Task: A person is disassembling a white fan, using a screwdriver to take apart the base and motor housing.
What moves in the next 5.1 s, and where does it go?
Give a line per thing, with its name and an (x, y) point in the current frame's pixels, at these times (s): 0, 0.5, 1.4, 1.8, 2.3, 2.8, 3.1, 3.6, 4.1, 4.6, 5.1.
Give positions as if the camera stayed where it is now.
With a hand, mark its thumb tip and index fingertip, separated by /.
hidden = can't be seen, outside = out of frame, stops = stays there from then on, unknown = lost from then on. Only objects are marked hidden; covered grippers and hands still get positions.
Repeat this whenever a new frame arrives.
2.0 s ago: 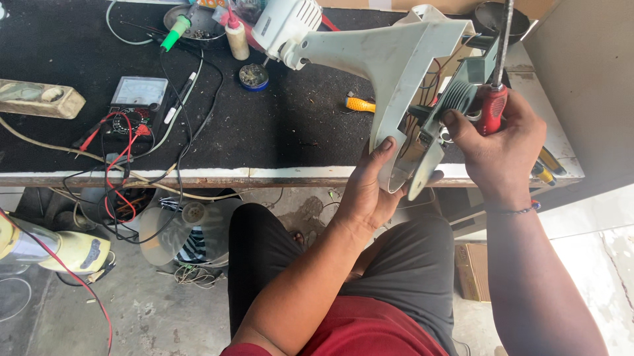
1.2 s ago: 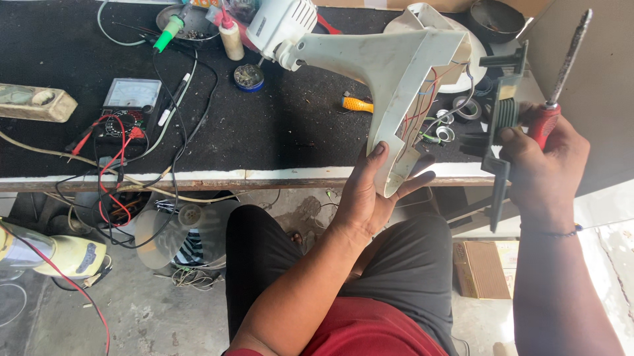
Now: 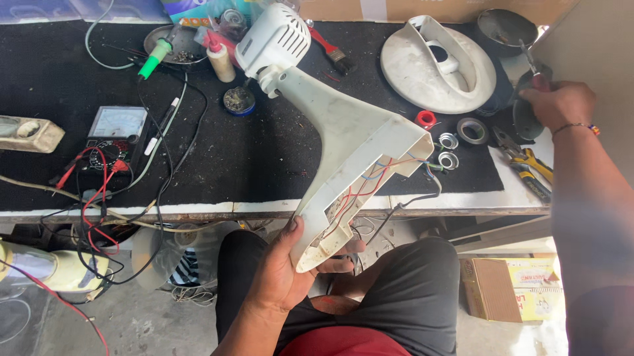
white fan body with motor housing: (347, 129) (355, 141) (362, 172) (361, 155) (364, 147) (380, 139) (383, 131) (399, 120) (398, 119) (393, 113) (394, 122)
red-handled screwdriver: (537, 75) (548, 70) (413, 174) (416, 159) (436, 145) (408, 220) (420, 238) (394, 183) (427, 199) (419, 237) (396, 230)
left hand: (298, 225)/(343, 209) (315, 229)/(341, 209) (348, 269)/(343, 216) (338, 245)/(335, 193) (340, 241)/(342, 178) (344, 217)/(330, 186) (344, 201)/(331, 182) (347, 182)/(336, 157) (346, 187)/(338, 156) (353, 196)/(345, 141) (348, 197)/(349, 148)
right hand: (523, 95)/(533, 102) (528, 94)/(539, 97) (407, 200)/(405, 189) (398, 182)/(405, 185) (424, 167)/(424, 170) (380, 231)/(378, 229) (391, 252)/(405, 270) (368, 201)/(378, 177) (393, 214)/(401, 195) (428, 273)/(424, 240) (411, 270)/(412, 234)

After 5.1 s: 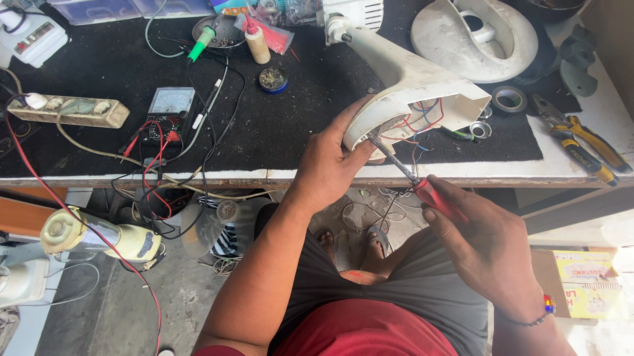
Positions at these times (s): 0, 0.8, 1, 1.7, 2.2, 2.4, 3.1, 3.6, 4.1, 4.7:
red-handled screwdriver: (417, 183) (426, 180) (425, 182) (434, 178) (443, 169) (449, 163) (461, 161) stops
left hand: (369, 148)/(371, 104) (378, 143)/(373, 102) (379, 145)/(376, 103) (381, 147)/(380, 107) (386, 139)/(383, 99) (388, 138)/(380, 98) (396, 146)/(388, 104) (392, 137)/(385, 96) stops
right hand: (432, 219)/(434, 188) (442, 209)/(439, 186) (440, 214)/(438, 187) (453, 214)/(452, 191) (462, 179)/(453, 175) (462, 182)/(459, 169) (499, 164)/(465, 164) (495, 173)/(484, 179) (479, 190)/(480, 176) (498, 188)/(485, 183)

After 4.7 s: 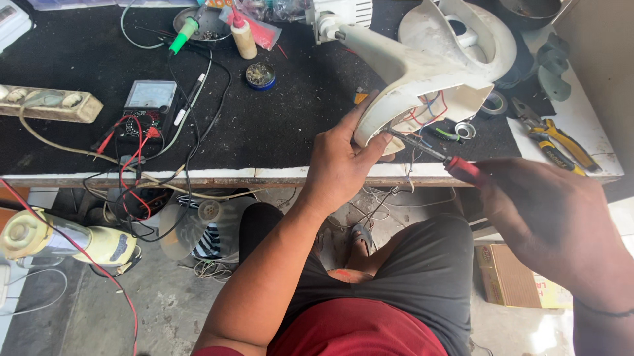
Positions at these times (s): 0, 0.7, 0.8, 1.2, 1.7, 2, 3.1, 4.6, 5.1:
left hand: (386, 141)/(378, 98) (385, 145)/(377, 107) (384, 144)/(376, 105) (385, 149)/(377, 108) (386, 146)/(378, 106) (384, 144)/(375, 106) (386, 141)/(376, 100) (386, 139)/(374, 95) (385, 136)/(392, 101)
right hand: (488, 188)/(474, 182) (508, 188)/(489, 165) (500, 185)/(472, 176) (501, 186)/(469, 171) (498, 162)/(466, 165) (488, 179)/(464, 175) (484, 176)/(467, 166) (490, 177)/(464, 167) (481, 186)/(467, 175)

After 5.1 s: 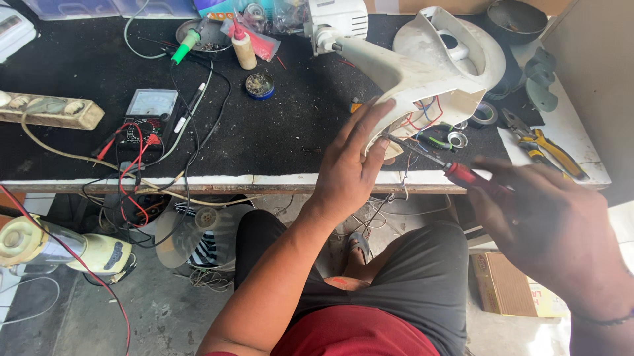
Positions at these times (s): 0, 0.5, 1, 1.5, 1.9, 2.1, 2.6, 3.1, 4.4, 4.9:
white fan body with motor housing: (406, 73) (405, 78) (403, 80) (400, 84) (398, 84) (397, 84) (395, 98) (395, 104) (395, 132) (389, 127)
red-handled screwdriver: (450, 169) (450, 167) (463, 164) (471, 162) (423, 140) (420, 136) (420, 144) (414, 153) (432, 182) (427, 183)
left hand: (381, 142)/(387, 109) (371, 149)/(394, 136) (372, 140)/(394, 127) (376, 151)/(393, 134) (377, 149)/(396, 134) (374, 146)/(380, 116) (375, 161)/(367, 129) (375, 170)/(367, 135) (379, 212)/(381, 171) (391, 208)/(393, 199)
right hand: (472, 191)/(459, 180) (472, 181)/(462, 178) (489, 177)/(484, 177) (430, 193)/(434, 183) (385, 157)/(387, 156) (384, 157)/(384, 158) (386, 162)/(385, 161) (385, 164)/(383, 166) (395, 195)/(398, 199) (391, 200)/(396, 203)

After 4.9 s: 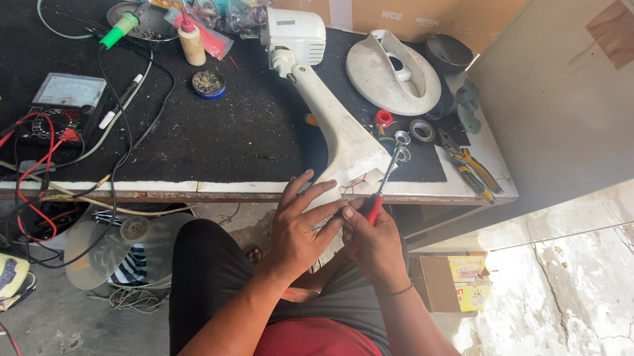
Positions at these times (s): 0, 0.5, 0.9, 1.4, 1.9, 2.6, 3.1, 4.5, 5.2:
white fan body with motor housing: (345, 140) (347, 142) (349, 144) (348, 120) (340, 101) (340, 103) (340, 107) (346, 102) (348, 100)
red-handled screwdriver: (378, 196) (393, 208) (390, 223) (387, 214) (363, 180) (360, 181) (366, 177) (380, 163) (380, 167)
left hand: (345, 220)/(347, 211) (277, 152)/(274, 147) (337, 223)/(324, 170) (320, 184)/(316, 151) (300, 158)/(298, 126) (298, 160)/(296, 128) (299, 166)/(298, 133) (308, 162)/(306, 129) (311, 161)/(307, 128)
right hand: (345, 212)/(349, 214) (364, 221)/(363, 225) (386, 255)/(382, 242) (396, 249)/(396, 220) (377, 218)/(380, 193) (374, 218)/(374, 195) (387, 206)/(376, 186) (413, 193)/(390, 172) (402, 187)/(399, 181)

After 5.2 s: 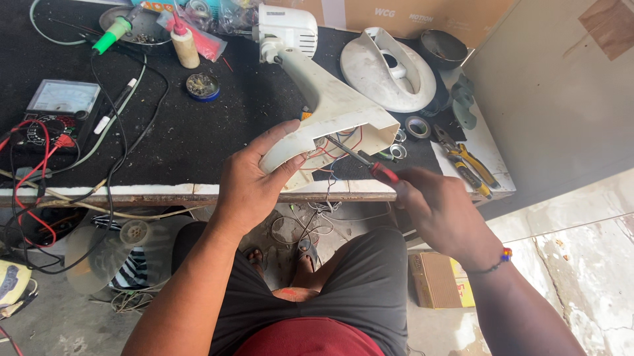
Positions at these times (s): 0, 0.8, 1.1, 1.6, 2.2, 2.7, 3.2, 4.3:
red-handled screwdriver: (372, 167) (374, 165) (375, 160) (377, 162) (376, 165) (377, 165) (376, 165) (367, 149)
right hand: (394, 186)/(392, 180) (397, 189)/(381, 174) (399, 177)/(388, 171) (399, 182)/(390, 176) (393, 185)/(389, 170) (396, 189)/(388, 168) (394, 186)/(396, 165) (337, 160)/(335, 153)

